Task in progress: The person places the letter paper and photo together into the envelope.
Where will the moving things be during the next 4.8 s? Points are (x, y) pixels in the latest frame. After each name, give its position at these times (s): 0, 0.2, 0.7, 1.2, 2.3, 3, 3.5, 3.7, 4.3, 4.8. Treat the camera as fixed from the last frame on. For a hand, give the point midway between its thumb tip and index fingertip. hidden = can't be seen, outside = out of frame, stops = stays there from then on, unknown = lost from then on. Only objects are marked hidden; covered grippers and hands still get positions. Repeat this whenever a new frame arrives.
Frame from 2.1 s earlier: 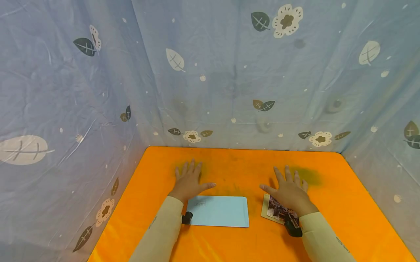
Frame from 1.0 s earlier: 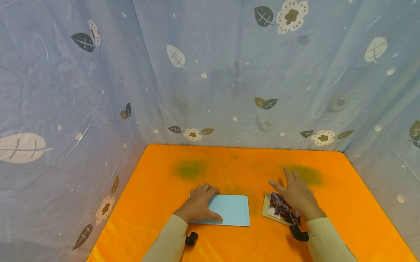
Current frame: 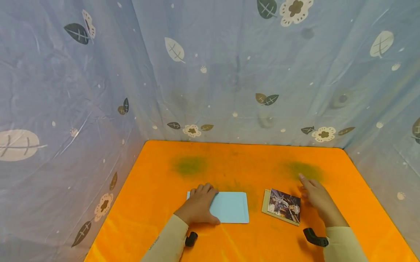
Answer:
colorful photo: (284, 206) (284, 206) (284, 206) (284, 205) (290, 201) (283, 200) (274, 200) (272, 201) (269, 200) (265, 202)
right hand: (305, 178) (305, 183) (304, 191) (300, 196) (306, 194) (300, 195) (293, 196) (290, 197) (286, 196) (282, 197)

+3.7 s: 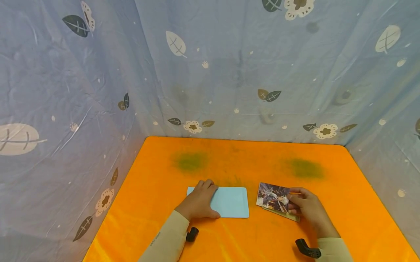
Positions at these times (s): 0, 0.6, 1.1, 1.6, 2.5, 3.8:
colorful photo: (274, 198) (270, 197) (266, 199) (264, 201) (261, 206) (256, 206)
right hand: (291, 194) (287, 193) (283, 194) (280, 196) (275, 199) (272, 201)

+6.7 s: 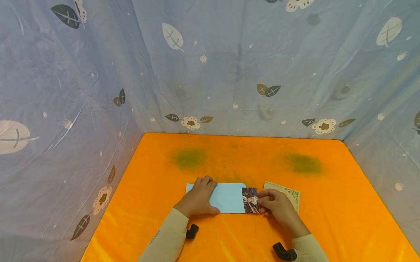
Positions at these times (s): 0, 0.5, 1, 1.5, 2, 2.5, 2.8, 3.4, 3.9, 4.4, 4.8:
right hand: (260, 199) (257, 200) (255, 200) (252, 200) (250, 200) (254, 197) (252, 197) (251, 197) (248, 197) stops

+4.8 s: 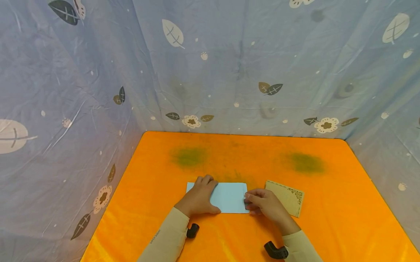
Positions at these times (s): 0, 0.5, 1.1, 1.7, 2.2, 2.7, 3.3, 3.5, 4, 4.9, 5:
right hand: (247, 196) (254, 194) (266, 191) (281, 189) (295, 187) (303, 185) (299, 189) (297, 191) (290, 199) stops

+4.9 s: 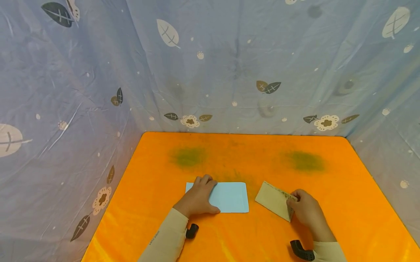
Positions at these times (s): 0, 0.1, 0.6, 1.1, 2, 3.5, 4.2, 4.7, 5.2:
tan letter paper with ornate border: (276, 202) (275, 201) (272, 193) (268, 192) (264, 194) (260, 199) (257, 202) stops
right hand: (290, 199) (289, 198) (287, 193) (285, 193) (280, 194) (275, 196) (272, 197) (277, 205) (275, 196)

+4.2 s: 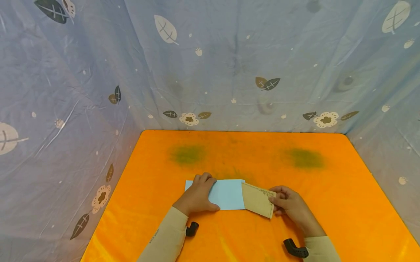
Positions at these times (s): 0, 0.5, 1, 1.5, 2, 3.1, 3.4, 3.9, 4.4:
tan letter paper with ornate border: (257, 199) (256, 200) (255, 197) (253, 197) (252, 195) stops
right hand: (271, 194) (276, 203) (274, 194) (271, 193) (269, 193) (263, 193) stops

